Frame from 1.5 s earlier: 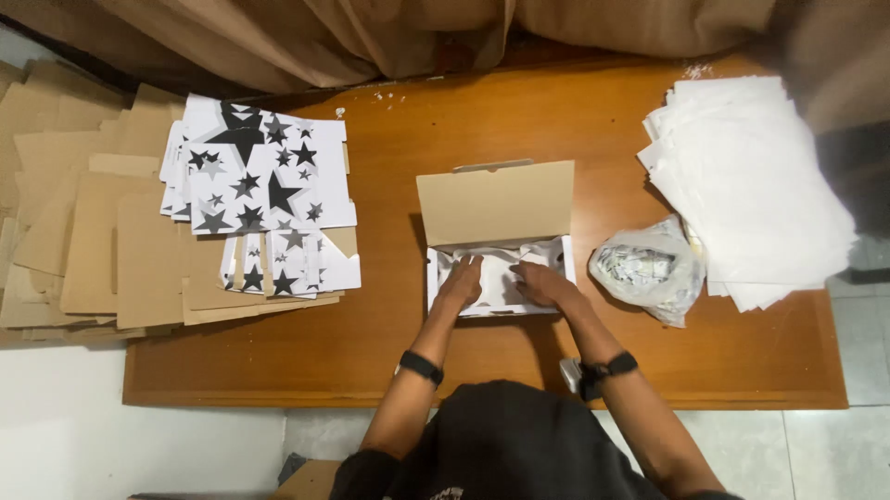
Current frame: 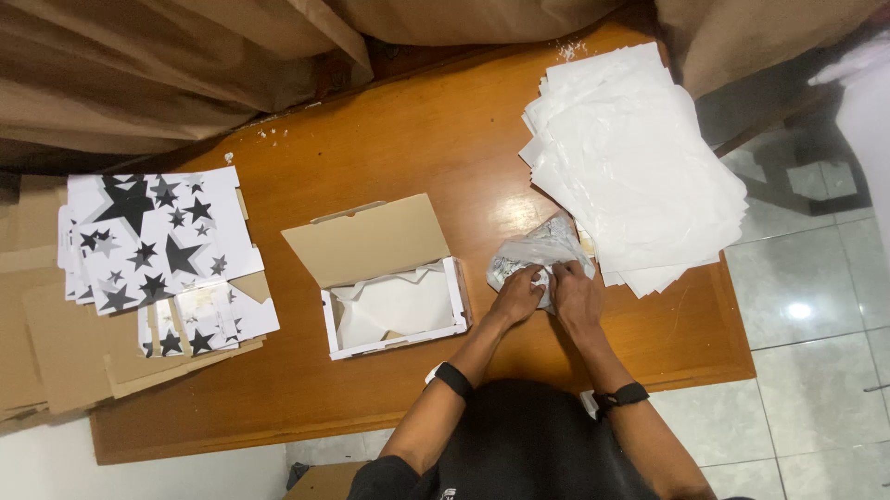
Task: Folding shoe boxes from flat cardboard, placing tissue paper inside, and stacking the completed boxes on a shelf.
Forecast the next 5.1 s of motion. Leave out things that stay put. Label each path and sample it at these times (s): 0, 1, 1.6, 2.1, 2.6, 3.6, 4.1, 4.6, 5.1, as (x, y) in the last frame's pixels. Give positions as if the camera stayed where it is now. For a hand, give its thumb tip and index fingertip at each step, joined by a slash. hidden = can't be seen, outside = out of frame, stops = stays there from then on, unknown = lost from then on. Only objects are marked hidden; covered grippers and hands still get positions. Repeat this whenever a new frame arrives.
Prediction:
star-patterned shoe box: (389, 289) (389, 289) (389, 274) (396, 272) (390, 305) (395, 306) stops
small silica gel packet: hidden (457, 303) (425, 288) (425, 288) hidden hidden hidden hidden hidden
left hand: (541, 288)/(539, 267) (445, 308)/(446, 300) (361, 255)/(354, 244) (344, 242)/(363, 243) (346, 296)/(350, 289) (398, 331)/(398, 314) (401, 328)/(400, 311) (403, 329)/(402, 317) (416, 336)/(417, 320)
right hand: (553, 275)/(554, 267) (452, 312)/(450, 303) (466, 256)/(470, 239) (499, 221)/(496, 213) (496, 272)/(506, 255) (452, 334)/(481, 290) (453, 330)/(483, 290) (454, 334)/(477, 300) (437, 344)/(428, 325)

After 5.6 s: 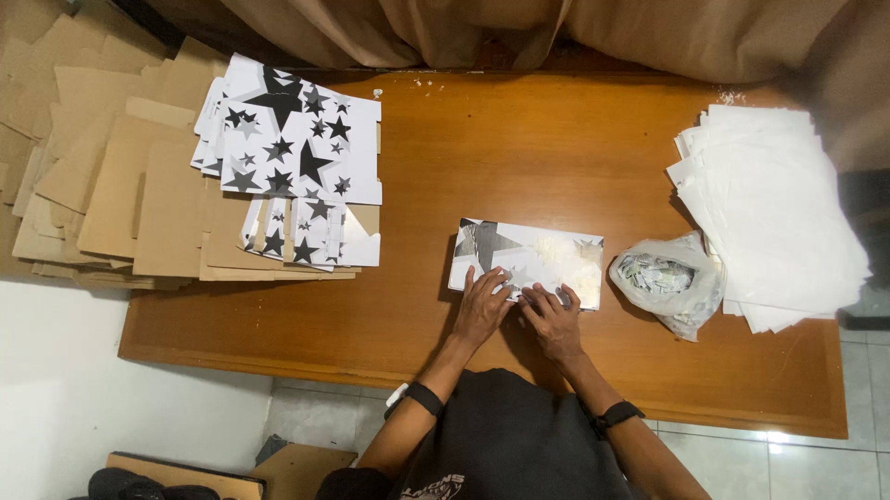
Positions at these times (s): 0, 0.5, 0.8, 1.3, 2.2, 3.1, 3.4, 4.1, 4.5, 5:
star-patterned shoe box: (527, 264) (529, 264) (529, 264) (525, 263) (542, 238) outside hidden hidden hidden hidden
left hand: (508, 303)/(508, 293) (511, 302)/(510, 292) (513, 301)/(512, 293) (507, 308)/(502, 293) (568, 279)/(532, 285) outside outside unknown
right hand: (523, 316)/(523, 297) (526, 316)/(524, 297) (538, 302)/(531, 292) (537, 303)/(539, 282) (615, 255)/(605, 221) outside outside unknown

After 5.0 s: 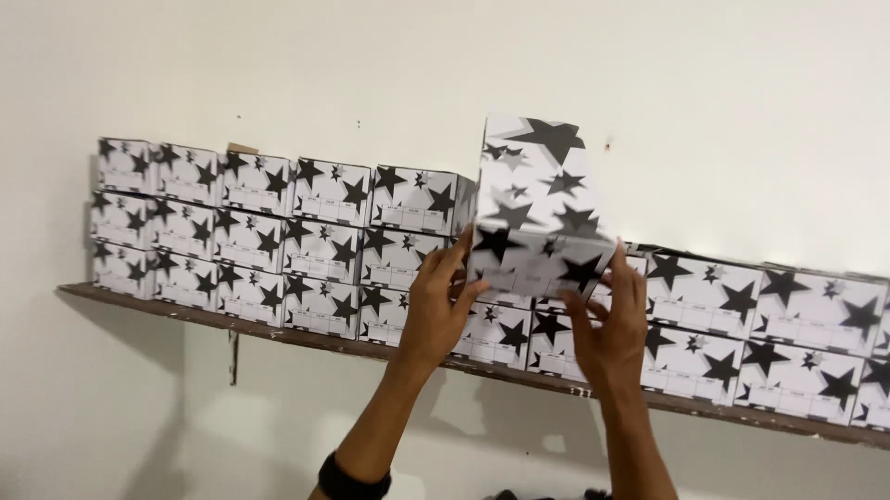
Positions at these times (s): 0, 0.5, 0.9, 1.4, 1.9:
star-patterned shoe box: (541, 215) (494, 184) (474, 189) (481, 196) (483, 221)
left hand: (489, 279)/(470, 224) (461, 216)/(450, 178) (451, 214)/(447, 196) (466, 232)/(458, 214) (456, 394)/(445, 359)
right hand: (563, 291)/(614, 240) (521, 222)/(554, 179) (511, 218)/(524, 201) (500, 244)/(520, 220) (509, 397)/(535, 359)

